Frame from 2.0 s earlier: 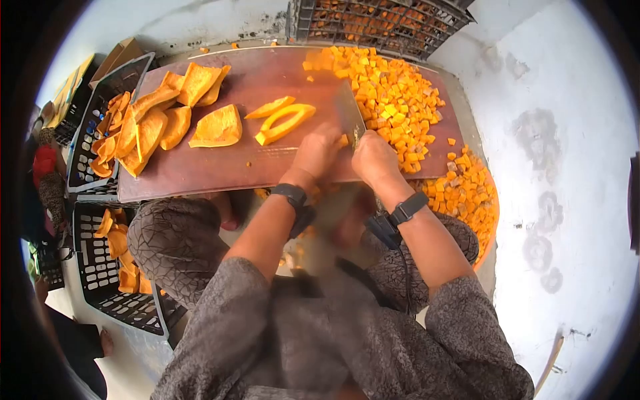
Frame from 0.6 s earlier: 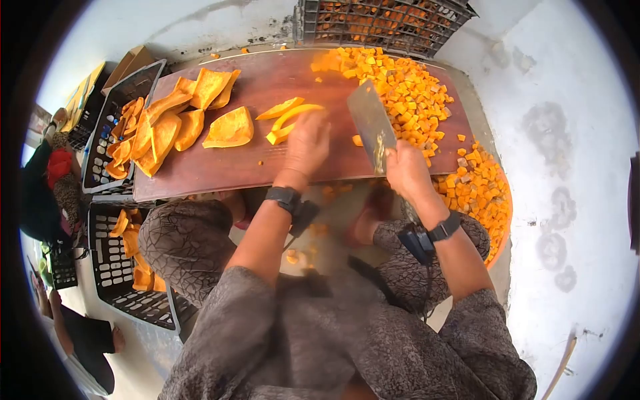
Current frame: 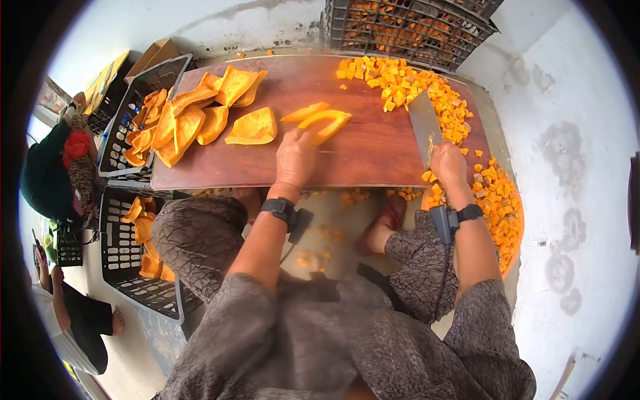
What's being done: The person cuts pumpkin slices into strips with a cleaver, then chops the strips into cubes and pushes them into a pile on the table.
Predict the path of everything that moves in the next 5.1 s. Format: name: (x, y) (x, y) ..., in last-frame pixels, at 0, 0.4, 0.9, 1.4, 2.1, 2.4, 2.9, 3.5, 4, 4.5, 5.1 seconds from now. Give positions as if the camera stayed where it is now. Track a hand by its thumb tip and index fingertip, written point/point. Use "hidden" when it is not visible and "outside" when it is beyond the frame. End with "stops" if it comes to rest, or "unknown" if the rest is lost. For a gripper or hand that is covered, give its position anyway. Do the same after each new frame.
steel cleaver: (425, 125) (408, 124) (396, 128) (409, 128) (391, 121) (399, 124) (398, 119) (391, 122) (377, 125) (435, 144) (459, 201)
long pumpkin strip: (331, 129) (374, 151) (375, 150) (376, 151) (374, 153) (376, 153) (374, 155) (373, 156) (370, 154) (369, 144) (372, 142)
left hand: (311, 148)/(311, 135) (356, 160)/(361, 145) (358, 159)/(361, 150) (361, 160)/(364, 153) (363, 158)/(366, 152) (362, 158)/(368, 156) (362, 159)/(370, 152) (364, 158)/(367, 153) (365, 157)/(368, 152) (370, 162)/(373, 149) (373, 171)/(376, 143)
right hand: (434, 146)/(439, 149) (419, 156)/(425, 161) (408, 161)/(413, 162) (420, 157)/(422, 158) (403, 149)/(404, 148) (412, 154)/(416, 156) (404, 146)/(408, 147) (399, 150)/(402, 149) (389, 156)/(394, 155) (432, 167)/(429, 173) (448, 206)/(441, 208)

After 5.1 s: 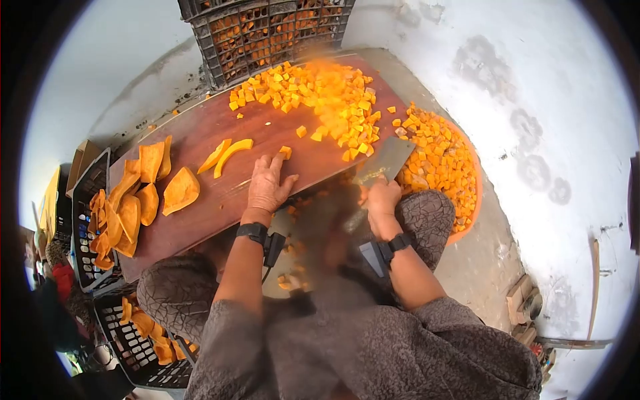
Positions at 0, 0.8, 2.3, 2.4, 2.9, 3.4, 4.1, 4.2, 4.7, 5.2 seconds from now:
steel cleaver: (386, 163) (379, 135) (317, 119) (317, 118) (284, 146) (275, 140) (271, 139) (273, 139) (278, 132) (278, 130)
curved pumpkin strip: (230, 151) (230, 151) (267, 152) (269, 153) (276, 168) (268, 169) (267, 163) (268, 163) (274, 164) (274, 166)
left hand: (292, 177)/(282, 152) (335, 152)/(333, 133) (262, 180)/(262, 162) (269, 188)/(266, 167) (271, 201)/(273, 188) (258, 181)/(256, 173) (257, 173)/(250, 169) (257, 172)/(250, 168) (261, 175)/(257, 175) (266, 176)/(263, 176)
right hand: (377, 173)/(372, 178) (355, 142)/(350, 150) (332, 140)/(341, 139) (331, 141)/(339, 141) (309, 165)/(319, 163) (302, 162)/(312, 160) (299, 158)/(308, 153) (303, 158)/(312, 154) (300, 149)/(305, 147) (302, 153)/(308, 151)

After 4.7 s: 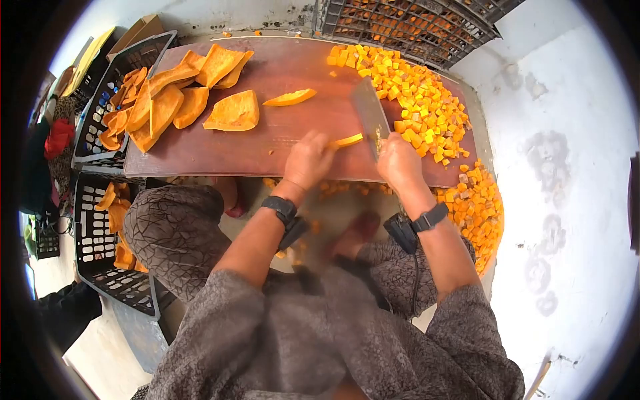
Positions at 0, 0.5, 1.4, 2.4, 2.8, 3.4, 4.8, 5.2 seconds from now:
steel cleaver: (371, 115) (372, 113) (366, 116) (356, 134) (369, 123) (346, 108) (343, 108) (339, 105)
tapered pumpkin strip: (290, 98) (290, 98) (290, 98) (296, 97) (328, 123) (335, 140) stops
left hand: (332, 145)/(328, 143) (335, 149)/(332, 148) (333, 148)/(335, 144) (279, 106)/(288, 88) (313, 131)/(323, 118) (325, 148)/(322, 148) stops
right hand: (383, 144)/(388, 146) (383, 149)/(387, 150) (381, 152)/(388, 155) (369, 165)/(376, 168) (383, 158)/(390, 164) (363, 142)/(369, 142) (357, 141)/(363, 142) (355, 139)/(360, 137)

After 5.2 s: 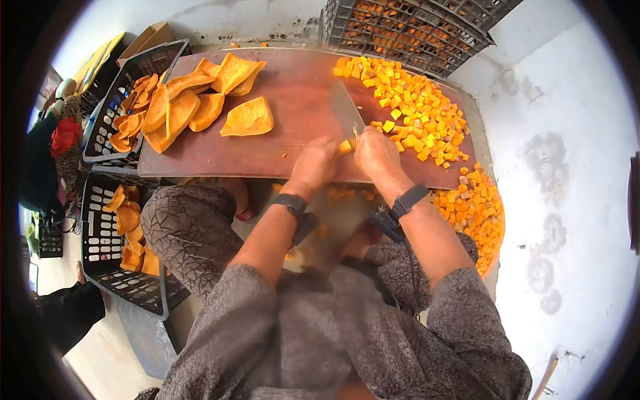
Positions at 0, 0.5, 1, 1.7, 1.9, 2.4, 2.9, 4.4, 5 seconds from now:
steel cleaver: (347, 112) (347, 112) (352, 134) (347, 143) (379, 131) (382, 129) (378, 127) (384, 135) (357, 132)
broad pumpkin slice: (248, 118) (248, 118) (248, 118) (248, 118) (248, 118) (250, 118) (291, 127) (332, 147) (329, 147)
left hand: (333, 155)/(335, 153) (331, 156)/(335, 154) (335, 154)/(337, 153) (312, 132)/(314, 122) (290, 121)/(287, 113) (229, 125)/(215, 124) (270, 129)/(266, 116) (329, 172)/(320, 127) (327, 171)/(314, 129)
right hand: (362, 143)/(366, 141) (360, 143)/(364, 142) (368, 159)/(375, 160) (370, 163)/(374, 165) (392, 151)/(399, 153) (389, 155)/(396, 155) (387, 158)/(391, 159) (393, 163)/(400, 165) (375, 161)/(382, 162)

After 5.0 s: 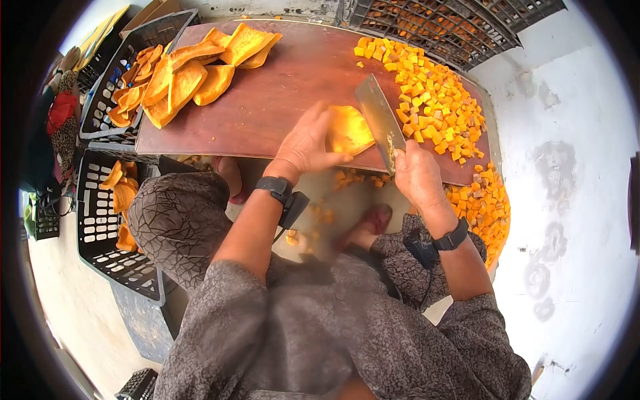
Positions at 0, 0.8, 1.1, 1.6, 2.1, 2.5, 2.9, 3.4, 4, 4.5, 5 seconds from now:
steel cleaver: (380, 118) (372, 121) (372, 121) (370, 114) (368, 110) (370, 108) (366, 111) (363, 108) (362, 104) (364, 108) (366, 111)
right hand: (397, 152)/(404, 154) (392, 156)/(400, 158) (392, 154)/(400, 156) (393, 144)/(400, 143) (390, 137)/(397, 136) (390, 140)/(395, 128) (386, 143)/(394, 144) (386, 141)/(391, 141) (381, 135)/(388, 134) (382, 133)/(387, 133) (382, 137)/(390, 138)

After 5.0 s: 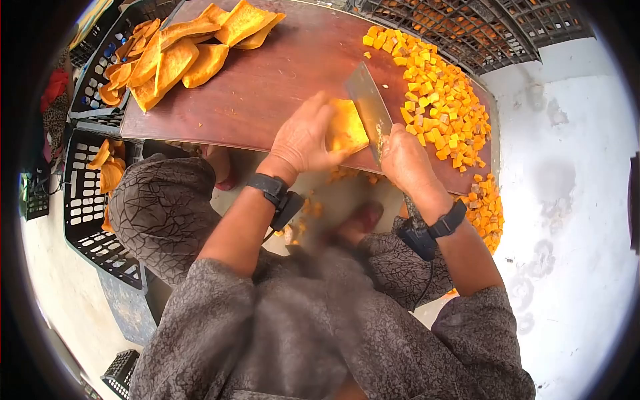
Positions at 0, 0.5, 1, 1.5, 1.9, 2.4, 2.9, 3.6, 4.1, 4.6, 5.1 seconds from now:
steel cleaver: (369, 108) (372, 111) (375, 92) (370, 103) (364, 107) (355, 102) (363, 111) (357, 96) (360, 92) (376, 104) (362, 112)
right hand: (384, 139)/(392, 140) (384, 146)/(395, 146) (387, 123)/(394, 124) (392, 134)/(400, 135) (385, 139)/(394, 139) (372, 128)/(381, 130) (379, 149)/(389, 148) (373, 131)/(382, 130) (370, 123)/(377, 125) (389, 141)/(397, 143) (381, 146)/(390, 150)

